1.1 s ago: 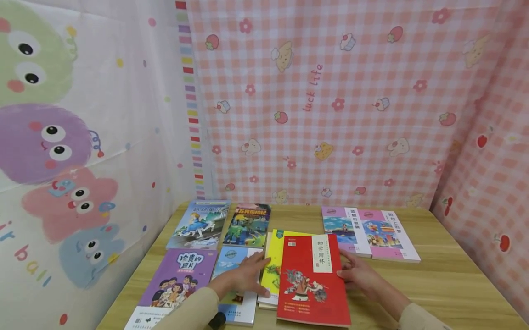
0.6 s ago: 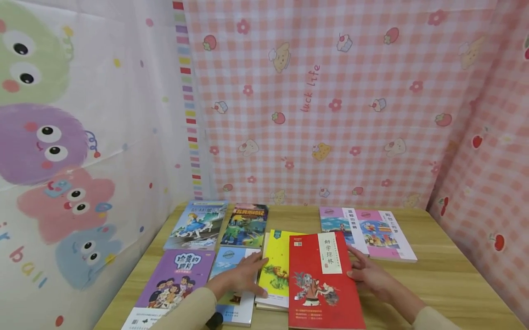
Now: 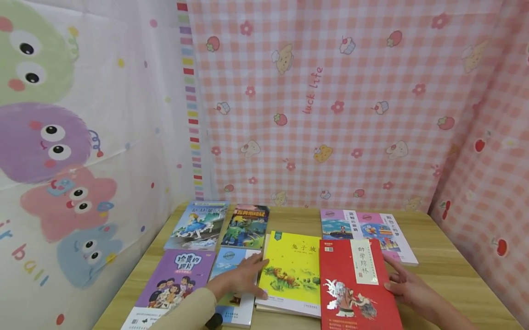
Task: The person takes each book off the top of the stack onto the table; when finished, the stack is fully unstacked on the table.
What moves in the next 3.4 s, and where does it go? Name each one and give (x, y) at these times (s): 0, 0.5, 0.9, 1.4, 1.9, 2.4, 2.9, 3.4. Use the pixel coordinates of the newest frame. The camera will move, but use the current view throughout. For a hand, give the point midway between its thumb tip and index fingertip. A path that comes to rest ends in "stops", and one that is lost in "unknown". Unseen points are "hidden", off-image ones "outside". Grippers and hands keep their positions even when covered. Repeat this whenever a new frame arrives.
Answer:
red book: (357, 284) (368, 297) stops
yellow book: (292, 270) (292, 270) (292, 270) (292, 270) (292, 268) (295, 267) (304, 270) hidden
right hand: (376, 265) (387, 284) (389, 279) (349, 260) (322, 262) (320, 258) (326, 255) unknown

